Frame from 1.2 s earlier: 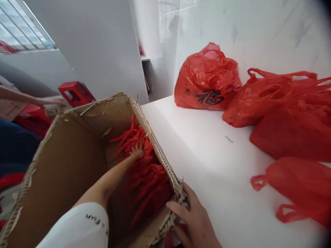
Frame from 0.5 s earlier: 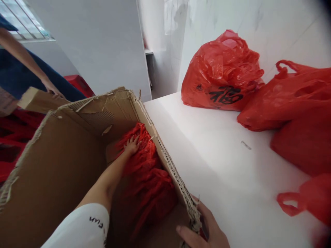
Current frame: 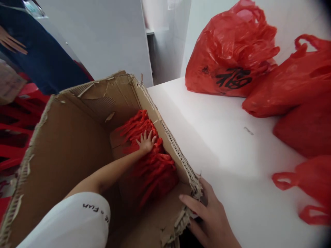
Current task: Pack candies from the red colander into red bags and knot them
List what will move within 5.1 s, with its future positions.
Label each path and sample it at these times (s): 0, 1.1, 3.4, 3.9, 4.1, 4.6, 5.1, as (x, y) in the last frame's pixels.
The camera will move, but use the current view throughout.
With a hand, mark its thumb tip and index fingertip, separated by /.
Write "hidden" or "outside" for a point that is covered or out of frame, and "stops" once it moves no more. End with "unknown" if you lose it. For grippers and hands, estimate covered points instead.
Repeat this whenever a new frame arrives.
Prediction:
right hand: (190, 210)/(180, 196) (180, 225)/(179, 195) unknown

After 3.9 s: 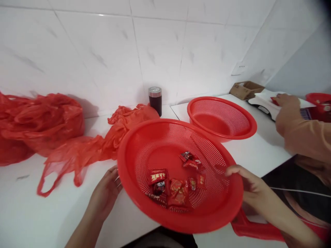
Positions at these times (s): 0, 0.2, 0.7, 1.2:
red plastic colander: (179, 174) (185, 166) (184, 163) (184, 163)
handful of wrapped candies: (168, 187) (173, 179) (173, 175) (173, 175)
handful of small red wrapped candies: (192, 167) (199, 162) (194, 152) (188, 145)
left hand: (119, 170)/(122, 166) (122, 171)/(123, 167) (127, 176)/(130, 173) (115, 176)/(117, 175)
right hand: (225, 185)/(226, 177) (226, 188)/(223, 177) (199, 177)/(197, 179) (190, 162)/(187, 160)

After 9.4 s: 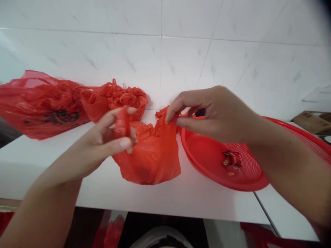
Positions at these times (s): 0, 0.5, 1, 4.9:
red plastic bag: (149, 157) (144, 164) (156, 167) (86, 147)
red plastic bag: (142, 129) (142, 129) (142, 129) (160, 160)
left hand: (132, 138)/(134, 110) (152, 128)/(150, 144) (147, 161)/(152, 167) unknown
right hand: (179, 119)/(166, 124) (162, 138)/(161, 140) (156, 147)/(146, 142) (222, 149)/(206, 150)

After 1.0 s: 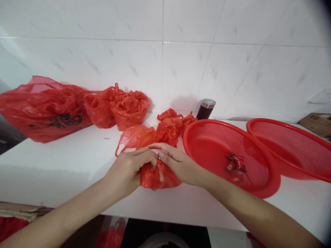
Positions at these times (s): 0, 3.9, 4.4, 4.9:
red plastic bag: (158, 174) (88, 153) stops
red plastic bag: (137, 137) (162, 166) hidden hidden
handful of small red wrapped candies: (236, 166) (236, 166) (228, 161) (237, 156)
right hand: (158, 152)/(147, 147) (226, 155)/(210, 156) (235, 174)/(224, 158) (238, 157)/(238, 156)

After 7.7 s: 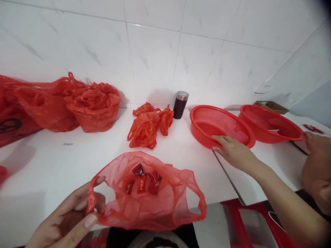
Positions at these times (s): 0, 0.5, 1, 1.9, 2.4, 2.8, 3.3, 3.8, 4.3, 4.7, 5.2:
red plastic bag: hidden (143, 181) (143, 188) (140, 171) (146, 164) (146, 174) (149, 166) (153, 165) (153, 165) (151, 166) (152, 175)
handful of small red wrapped candies: hidden (143, 181) (149, 191) hidden hidden hidden hidden hidden hidden hidden hidden
right hand: (215, 146)/(213, 137) (203, 155)/(195, 138) (210, 133)/(205, 122) (157, 130)/(152, 131) (147, 138)/(137, 136) (156, 142)/(150, 147) (170, 145)/(166, 147) (171, 147)/(170, 148) (172, 149)/(171, 149) (177, 148)/(176, 152) (187, 142)/(185, 145)

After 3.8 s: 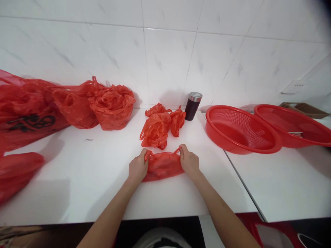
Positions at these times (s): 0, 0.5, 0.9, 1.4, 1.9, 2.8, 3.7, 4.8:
red plastic bag: (18, 172) (18, 172) (18, 172) (18, 172) (18, 172) (18, 172) (18, 172) (7, 200)
red plastic bag: (163, 166) (163, 165) (162, 167) (164, 176) (166, 167) (143, 178) (21, 179) (58, 165)
left hand: (146, 157)/(148, 155) (144, 160)/(146, 159) (133, 171)/(131, 180) (109, 174)/(111, 190) (134, 168)/(132, 161) (140, 162)/(139, 157) outside (30, 176)/(33, 163)
right hand: (182, 149)/(180, 149) (183, 151)/(182, 151) (188, 151)/(187, 154) (201, 145)/(198, 149) (187, 147)/(183, 153) (174, 165)/(175, 169) (170, 172)/(171, 173) (167, 171)/(168, 172)

